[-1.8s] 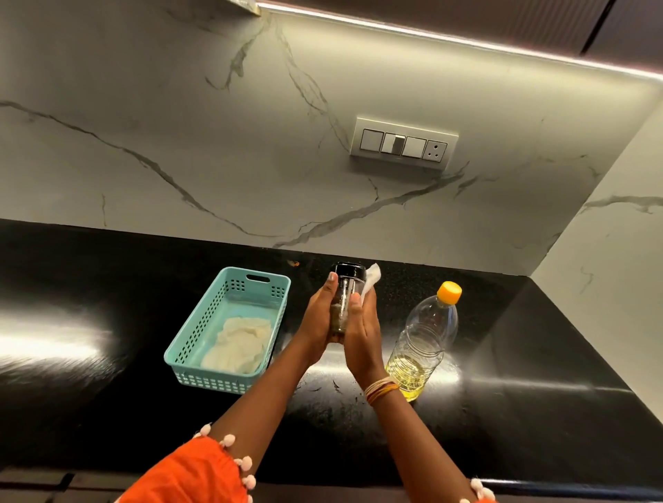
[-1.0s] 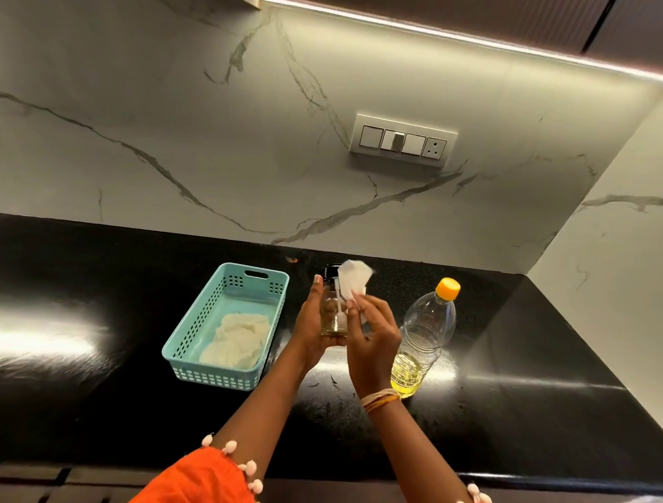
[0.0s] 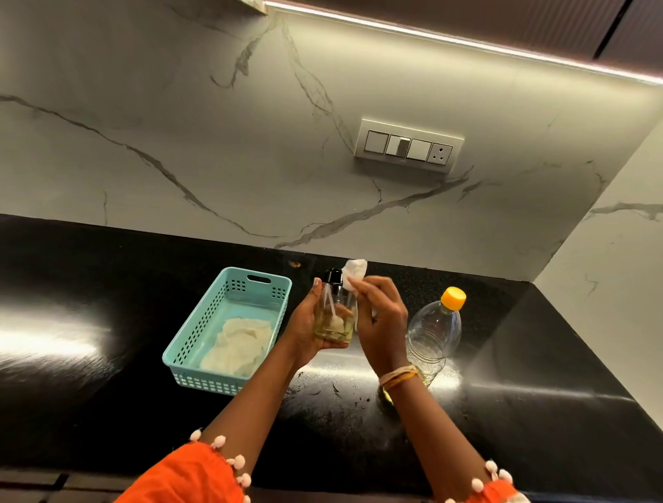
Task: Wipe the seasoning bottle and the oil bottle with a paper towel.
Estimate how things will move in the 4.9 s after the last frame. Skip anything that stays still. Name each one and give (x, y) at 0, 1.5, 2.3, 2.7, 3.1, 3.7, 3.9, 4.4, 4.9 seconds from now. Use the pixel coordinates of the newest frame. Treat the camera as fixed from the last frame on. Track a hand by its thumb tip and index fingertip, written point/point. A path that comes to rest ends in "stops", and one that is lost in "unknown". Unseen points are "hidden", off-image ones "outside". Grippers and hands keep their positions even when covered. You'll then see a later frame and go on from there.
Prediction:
crumpled white paper towel: (354, 273) (339, 319) (338, 321) (342, 314) (352, 301) (342, 324) (358, 288) (361, 301) (353, 352)
left hand: (318, 281)/(345, 301) (323, 278)/(354, 299) (345, 285)/(355, 303) (339, 287)/(357, 301) (332, 287)/(358, 301) (322, 285)/(354, 302) (345, 294)/(360, 307) (351, 305)/(355, 307) (350, 312)/(353, 303)
right hand: (358, 294)/(353, 281) (344, 339)/(338, 320) (349, 337)/(342, 322) (355, 321)/(347, 312) (362, 310)/(358, 299) (352, 334)/(347, 321) (366, 299)/(364, 288) (361, 319)/(360, 303) (360, 322)/(328, 328)

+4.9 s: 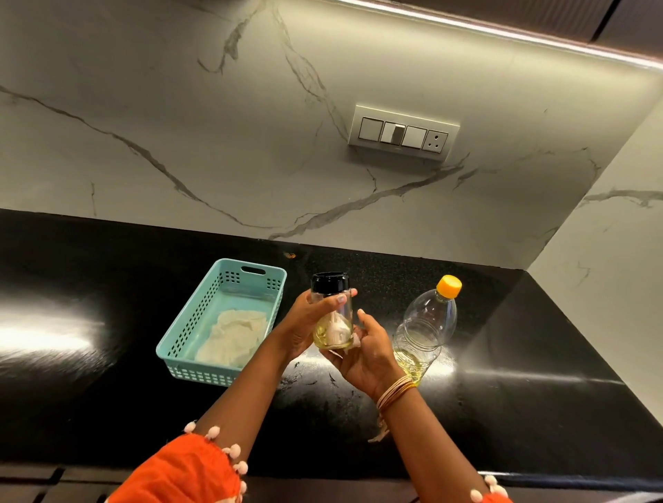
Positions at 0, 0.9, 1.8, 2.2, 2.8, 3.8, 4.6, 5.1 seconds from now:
small glass seasoning bottle with black cap: (331, 311) (323, 309) (317, 302) (325, 309) (324, 327) (330, 341) stops
crumpled white paper towel: (349, 341) (353, 344) (339, 350) (329, 355) (352, 361) (354, 381) (469, 330) (452, 324)
left hand: (345, 302)/(349, 293) (335, 309)/(329, 291) (331, 301)/(323, 284) (339, 312)/(331, 291) (343, 335)/(330, 312) (348, 352)/(330, 313) (449, 342)/(429, 291) (445, 350)/(426, 311)
right hand: (355, 312)/(324, 319) (343, 342)/(339, 334) (333, 339)/(324, 335) (315, 341)/(308, 335) (347, 361)/(342, 358) (348, 376)/(354, 364) (468, 323)/(479, 322) (456, 326)/(458, 310)

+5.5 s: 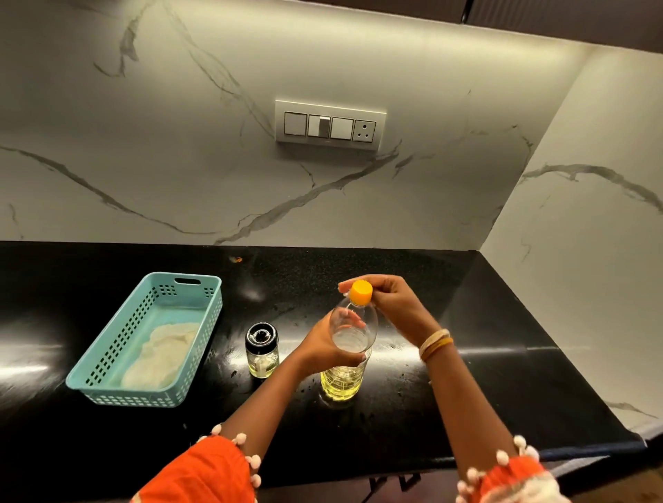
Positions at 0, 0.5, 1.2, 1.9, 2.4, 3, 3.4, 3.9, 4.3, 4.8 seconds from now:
clear plastic oil bottle with yellow cap: (349, 341) (350, 344) (354, 332) (358, 333) (360, 332) (359, 324) (361, 321) (360, 326) (365, 320) (353, 309)
crumpled white paper towel: hidden hidden (380, 317) (384, 320) (387, 303) (376, 308) (363, 328) (378, 321) (376, 306) (376, 310)
left hand: (364, 360)/(359, 326) (365, 366)/(358, 333) (379, 337)/(351, 316) (383, 339)/(353, 320) (383, 337)/(358, 313) (378, 332)/(360, 308) (373, 329)/(363, 315) (381, 340)/(353, 313) (381, 324)/(371, 302) (364, 300)/(357, 290)
right hand: (358, 291)/(345, 288) (346, 289)/(331, 302) (381, 315)/(379, 299) (374, 326)/(385, 298) (363, 313)/(375, 283) (370, 310)/(375, 298) (365, 331)/(362, 325) (383, 325)/(378, 318) (379, 302)/(371, 301) (378, 312)/(375, 305)

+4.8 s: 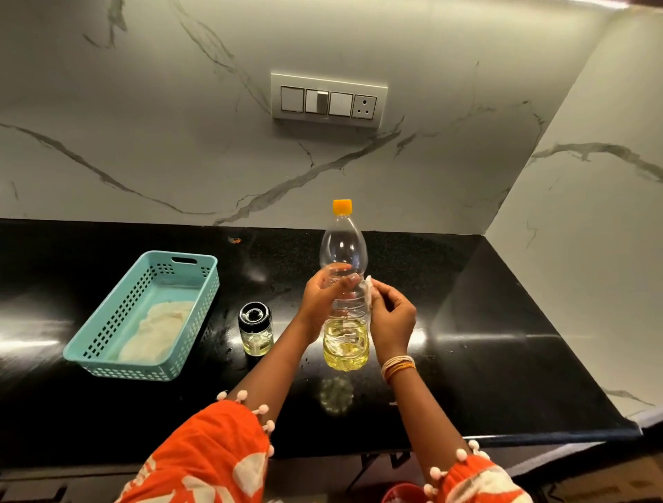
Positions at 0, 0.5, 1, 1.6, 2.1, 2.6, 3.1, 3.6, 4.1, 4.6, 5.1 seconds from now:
clear plastic oil bottle with yellow cap: (345, 289) (332, 279) (335, 287) (339, 278) (328, 272) (331, 272) (338, 275) (331, 274) (327, 258) (340, 246) (329, 239)
crumpled white paper towel: (369, 291) (360, 296) (359, 291) (358, 293) (357, 295) (352, 277) hidden hidden hidden hidden (348, 335)
left hand: (355, 281)/(350, 271) (345, 268)/(340, 269) (348, 274)/(346, 275) (354, 266)/(350, 266) (342, 261)/(340, 258) (344, 262)/(344, 258) (354, 267)/(357, 262) (345, 262)/(347, 259) (345, 250)/(340, 245) (349, 233)/(357, 227) (350, 238)/(342, 228)
right hand: (370, 294)/(368, 286) (358, 296)/(359, 279) (360, 290)/(359, 278) (322, 327)/(343, 303) (361, 293)/(349, 281) (357, 287)/(351, 282) (344, 289)/(331, 291) (354, 322)/(343, 310) (363, 308)/(360, 291) (338, 314)/(321, 309) (347, 335)/(333, 328)

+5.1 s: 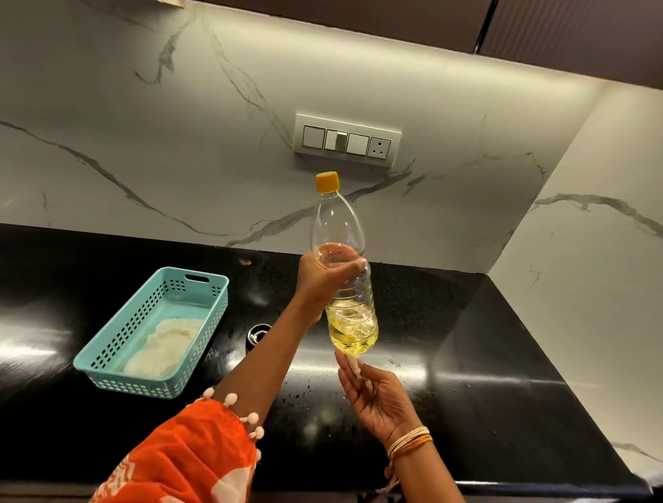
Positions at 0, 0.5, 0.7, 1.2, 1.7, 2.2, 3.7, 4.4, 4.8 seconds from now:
clear plastic oil bottle with yellow cap: (343, 268) (340, 274) (328, 276) (326, 278) (320, 279) (327, 271) (326, 281) (327, 325) (329, 328)
crumpled white paper towel: (353, 364) (369, 341) (362, 354) (359, 336) (356, 345) hidden (331, 372) (357, 383) (351, 365)
left hand: (362, 268)/(355, 258) (360, 273)/(352, 265) (346, 272)/(339, 266) (347, 277)/(334, 271) (340, 275)/(332, 271) (346, 265)/(345, 260) (347, 282)/(336, 272) (350, 331)/(334, 310) (356, 339)/(333, 297)
right hand: (353, 364)/(339, 355) (365, 342)/(359, 331) (361, 355)/(357, 343) (363, 344)/(364, 333) (353, 349)/(354, 337) (342, 332)/(313, 329) (332, 359)/(328, 355) (359, 386)/(357, 372) (350, 372)/(353, 352)

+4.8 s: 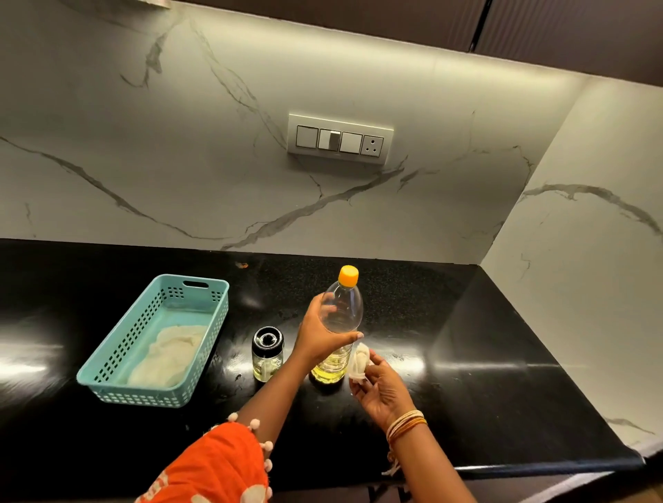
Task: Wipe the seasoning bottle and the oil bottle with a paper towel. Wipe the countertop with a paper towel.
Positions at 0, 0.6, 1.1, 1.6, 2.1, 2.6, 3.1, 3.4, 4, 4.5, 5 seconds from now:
small glass seasoning bottle with black cap: (267, 355) (267, 355) (267, 355) (267, 355) (267, 354) (279, 312) (288, 282) (289, 284) (285, 292) stops
clear plastic oil bottle with yellow cap: (337, 327) (337, 333) (337, 333) (337, 333) (335, 325) (335, 281) (327, 251) (326, 253) (323, 258) stops
crumpled white paper towel: (358, 362) (357, 315) (357, 347) (339, 401) hidden hidden hidden (331, 291) (352, 407) (352, 418) (265, 408)
left hand: (363, 336)/(338, 296) (354, 296)/(331, 275) (355, 342)/(351, 333) (299, 375)/(299, 380) (287, 366)/(256, 342) (296, 318)/(279, 306) (302, 291)/(285, 279) (304, 297)/(269, 280) (273, 374)/(266, 359) (237, 422)/(235, 405) (230, 432)/(233, 403)
right hand: (358, 369)/(360, 349) (364, 314)/(360, 306) (370, 348)/(360, 340) (338, 395)/(333, 384) (305, 352)/(349, 336) (313, 302)/(338, 294) (308, 278)/(329, 270) (310, 289)/(338, 281) (357, 382)/(356, 384) (365, 424)/(358, 414) (260, 454)/(260, 418)

